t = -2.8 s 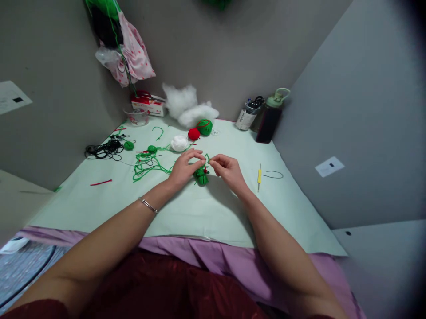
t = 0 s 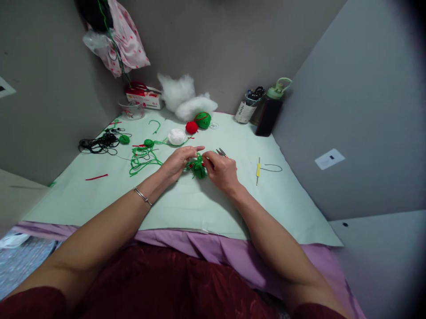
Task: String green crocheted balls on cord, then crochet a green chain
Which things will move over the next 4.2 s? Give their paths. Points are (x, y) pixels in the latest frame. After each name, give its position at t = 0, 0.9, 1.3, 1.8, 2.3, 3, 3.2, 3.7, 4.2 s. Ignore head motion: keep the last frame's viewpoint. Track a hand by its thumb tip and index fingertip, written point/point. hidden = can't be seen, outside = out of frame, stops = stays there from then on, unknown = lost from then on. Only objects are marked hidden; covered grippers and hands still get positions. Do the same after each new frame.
metal yarn needle: hidden hidden (207, 154) (207, 153) (207, 154) (222, 147) (234, 146) hidden hidden
left hand: (198, 155)/(194, 159) (202, 147)/(203, 152) (206, 158)/(202, 159) (207, 154)/(204, 158) (207, 155)/(203, 160) (207, 150)/(201, 159) (205, 148)/(199, 156) (203, 150)/(198, 157) (205, 152)/(200, 158)
right hand: (205, 158)/(203, 163) (204, 154)/(205, 161) (207, 151)/(210, 156) (209, 150)/(211, 157) (207, 152)/(211, 159) (224, 141)/(225, 149) (235, 136)/(236, 143) (218, 148)/(220, 154) (206, 157)/(210, 164)

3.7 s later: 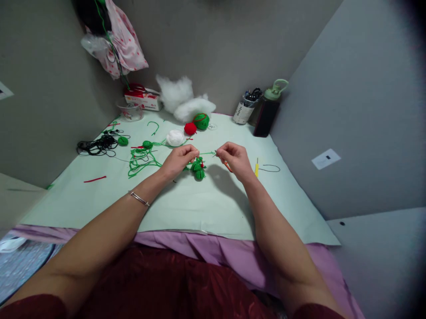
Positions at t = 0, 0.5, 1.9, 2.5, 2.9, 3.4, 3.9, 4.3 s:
left hand: (201, 152)/(197, 158) (203, 154)/(198, 159) (193, 148)/(200, 144) (200, 157)/(210, 150) (200, 157)/(209, 150) (200, 157)/(207, 149) (200, 157)/(208, 148) (196, 158)/(208, 149)
right hand: (216, 149)/(219, 155) (205, 159)/(209, 165) (208, 153)/(209, 157) (206, 154)/(203, 156) stops

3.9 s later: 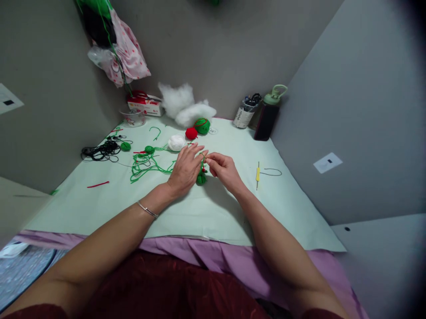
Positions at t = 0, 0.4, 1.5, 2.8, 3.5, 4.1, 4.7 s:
left hand: (200, 162)/(209, 153) (197, 163)/(209, 154) (196, 164)/(208, 157) (202, 158)/(200, 160) (196, 158)/(194, 159) (195, 157)/(196, 149) (208, 167)/(210, 158)
right hand: (205, 158)/(204, 163) (205, 159)/(205, 163) (205, 161)/(206, 165) (204, 163)/(202, 166) (210, 160)/(208, 162) (207, 160)/(204, 161) (210, 155)/(212, 158)

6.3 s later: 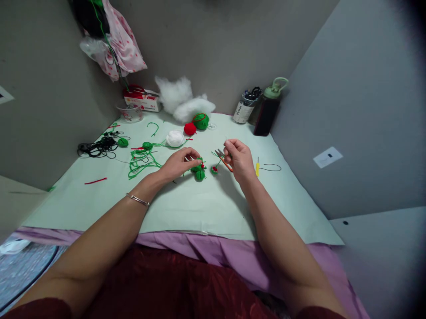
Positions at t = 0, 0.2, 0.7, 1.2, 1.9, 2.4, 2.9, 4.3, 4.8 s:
metal yarn needle: (224, 142) hidden hidden hidden (214, 145) (218, 143) (210, 152) (208, 149) (208, 149)
left hand: (201, 162)/(200, 160) (201, 169)/(200, 165) (200, 170)/(204, 164) (203, 158)/(202, 155) (202, 153)/(209, 150) (202, 152)/(207, 147) stops
right hand: (224, 140)/(227, 146) (212, 150)/(217, 154) (204, 166)/(202, 162) (205, 159)/(208, 160) (214, 147)/(216, 151) (217, 145)/(219, 149) (211, 149)/(214, 151) (209, 151)/(210, 152) (209, 151)/(209, 152)

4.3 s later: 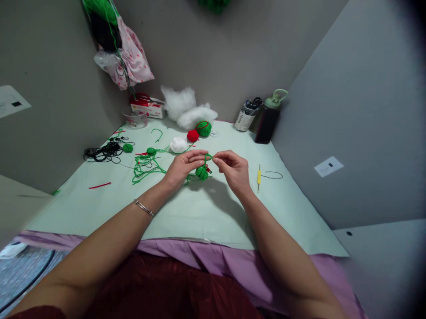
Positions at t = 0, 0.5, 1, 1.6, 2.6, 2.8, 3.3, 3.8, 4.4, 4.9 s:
green crocheted balls on cord: (202, 172) (202, 172) (202, 173) (193, 171) (203, 172) (204, 174) (202, 179) (198, 185) (201, 187) (199, 179)
metal yarn needle: (211, 157) (211, 157) hidden hidden (227, 148) (226, 149) hidden hidden hidden hidden
left hand: (207, 162)/(208, 153) (207, 162)/(208, 153) (207, 162)/(208, 153) (202, 156)/(205, 152) (205, 166)/(210, 152) (207, 166)/(212, 154) (211, 168)/(212, 164) (210, 177)/(207, 178) (209, 178)/(203, 181) (208, 171)/(204, 175)
right hand: (213, 158)/(213, 160) (213, 158)/(212, 160) (211, 162)/(206, 164) (210, 160)/(208, 167) (231, 152)/(234, 154) (230, 152)/(234, 155) (226, 153)/(229, 157) (222, 155)/(225, 159) (219, 156)/(223, 160) (228, 150)/(232, 155)

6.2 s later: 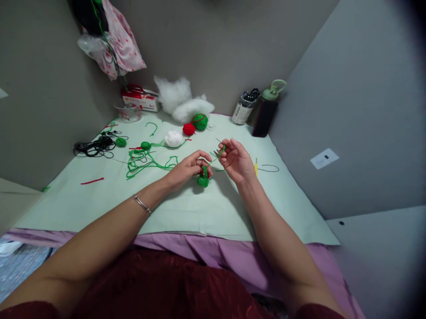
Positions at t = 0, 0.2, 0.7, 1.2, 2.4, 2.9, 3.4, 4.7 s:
green crocheted balls on cord: (204, 177) (198, 169) (193, 165) stops
metal yarn needle: (219, 141) (219, 138) (216, 139) (204, 150) (202, 157) (203, 156) (201, 156) (210, 154)
left hand: (205, 171)/(210, 161) (204, 159)/(205, 153) (199, 147)/(203, 148) (197, 146)/(196, 150) (199, 148)/(195, 152) (201, 150)/(197, 157) (201, 149)/(195, 155) (200, 153)/(195, 153)
right hand: (226, 139)/(224, 142) (222, 142)/(224, 141) (218, 146)/(218, 144) (208, 153)/(207, 153) (206, 158)/(204, 159) (205, 158)/(206, 158) (206, 158)/(203, 156) (213, 152)/(213, 150)

